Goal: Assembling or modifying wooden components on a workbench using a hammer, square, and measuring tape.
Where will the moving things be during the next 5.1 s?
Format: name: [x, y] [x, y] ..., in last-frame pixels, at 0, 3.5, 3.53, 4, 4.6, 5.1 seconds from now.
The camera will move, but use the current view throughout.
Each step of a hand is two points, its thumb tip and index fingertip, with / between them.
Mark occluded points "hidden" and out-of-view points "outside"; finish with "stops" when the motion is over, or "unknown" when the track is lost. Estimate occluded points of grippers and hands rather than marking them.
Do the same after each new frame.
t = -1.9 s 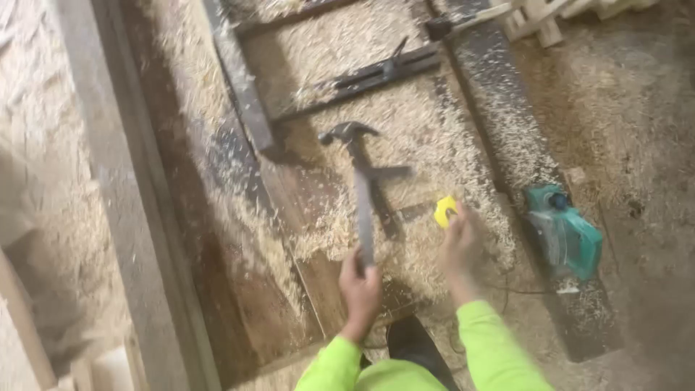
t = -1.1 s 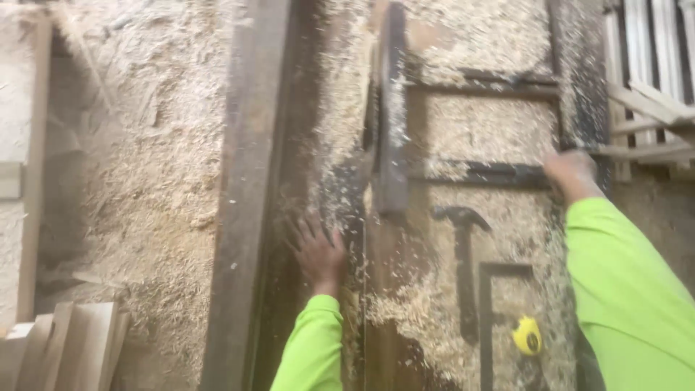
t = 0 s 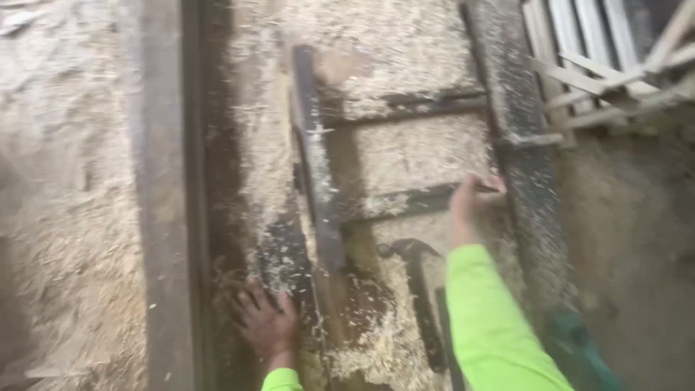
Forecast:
black loop-handled locking screw: [443, 100] [443, 87] [448, 83] [444, 92] stops
black loop-handled locking screw: [462, 191] hidden hidden [481, 193] [474, 194] [474, 194]
right hand: [473, 168]/[495, 167] [444, 93]/[450, 82] [444, 94]/[452, 76] [480, 186]/[497, 201] [320, 225]/[343, 172] [329, 226]/[349, 175]

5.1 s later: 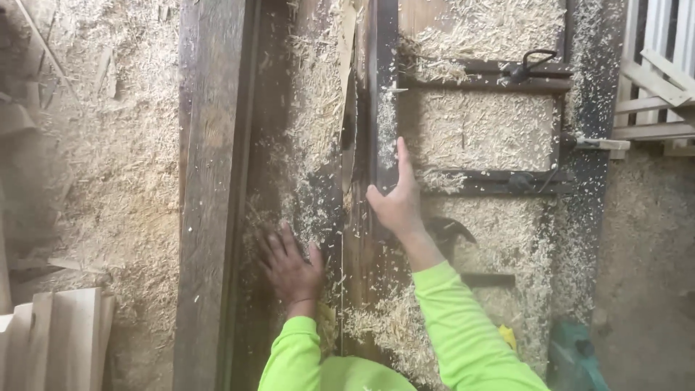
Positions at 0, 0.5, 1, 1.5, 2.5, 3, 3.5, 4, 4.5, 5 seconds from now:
wooden saw fence with two slotted arms: [384, 106] [388, 109] [391, 115] [389, 113] [392, 120] [387, 116] [378, 122] [387, 125] [386, 117] [385, 115]
left hand: [311, 243]/[280, 221] [311, 244]/[279, 222] [385, 230]/[365, 207] [383, 225]/[363, 203] [377, 227]/[361, 202] [377, 228]/[362, 203] [370, 229]/[357, 204] [381, 226]/[360, 201] stops
right hand: [373, 189]/[406, 139] [373, 181]/[410, 132] [534, 206]/[549, 168] [541, 145]/[557, 145] [550, 56]/[567, 65] [540, 61]/[568, 53] [524, 58]/[552, 54] [551, 56]/[561, 63] [554, 204]/[540, 164] [533, 181]/[563, 197]

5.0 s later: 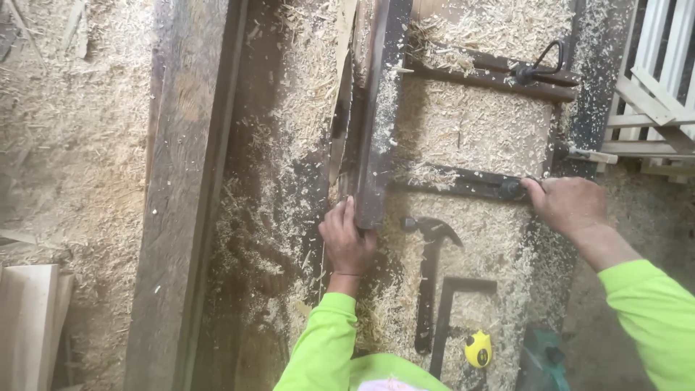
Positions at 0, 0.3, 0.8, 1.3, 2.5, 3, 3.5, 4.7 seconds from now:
claw hammer: [428, 275] [428, 275] [428, 275] [428, 275] [447, 68] [444, 192] [456, 185] outside
right hand: [527, 193]/[554, 212] [528, 177]/[520, 174] [574, 158]/[551, 180] [419, 289]/[437, 293] [436, 59]/[432, 64] [443, 194]/[444, 176] [562, 157]/[533, 180] outside

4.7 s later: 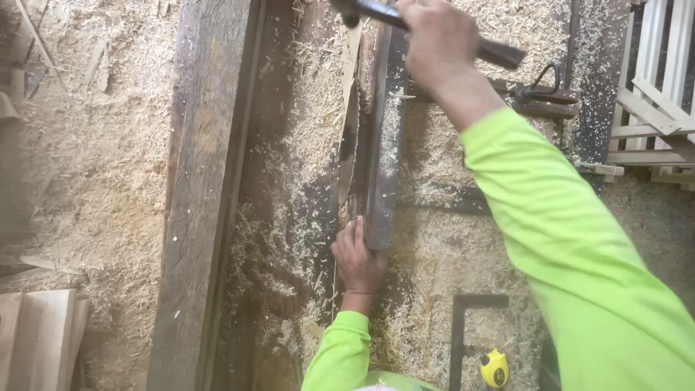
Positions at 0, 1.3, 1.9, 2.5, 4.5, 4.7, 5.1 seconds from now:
claw hammer: [418, 24] [457, 213] stops
wooden saw fence with two slotted arms: [388, 125] [374, 137] stops
black loop-handled locking screw: [541, 83] [530, 85] [532, 97] stops
black loop-handled locking screw: hidden hidden [525, 202] [524, 208] [536, 230] stops
long dark wooden plank: [204, 195] [204, 195] [204, 195] [204, 195] [204, 195] [179, 346] outside
left hand: [377, 241]/[357, 218] [304, 232]/[280, 208] [314, 231]/[290, 205] [321, 237]/[291, 210] unknown
right hand: [413, 23]/[407, 7] [556, 39]/[538, 74] [552, 157]/[543, 158] [567, 177]/[549, 182] [472, 378]/[476, 366] outside outside

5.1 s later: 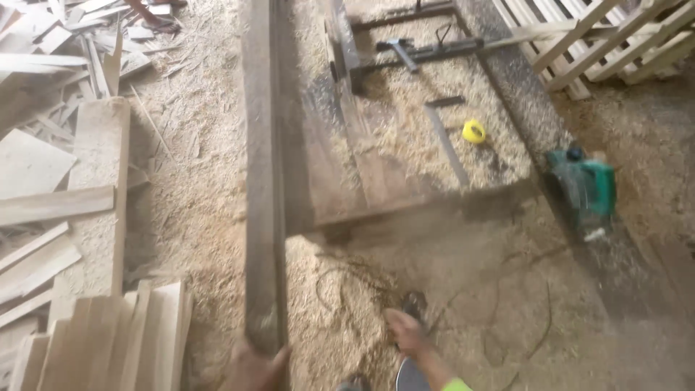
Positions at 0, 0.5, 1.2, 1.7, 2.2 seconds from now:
long dark wooden plank: [264, 179] [265, 303] outside outside outside
left hand: [287, 341]/[248, 326] [268, 371]/[267, 369] outside outside outside
right hand: [390, 309]/[386, 308] outside outside outside outside

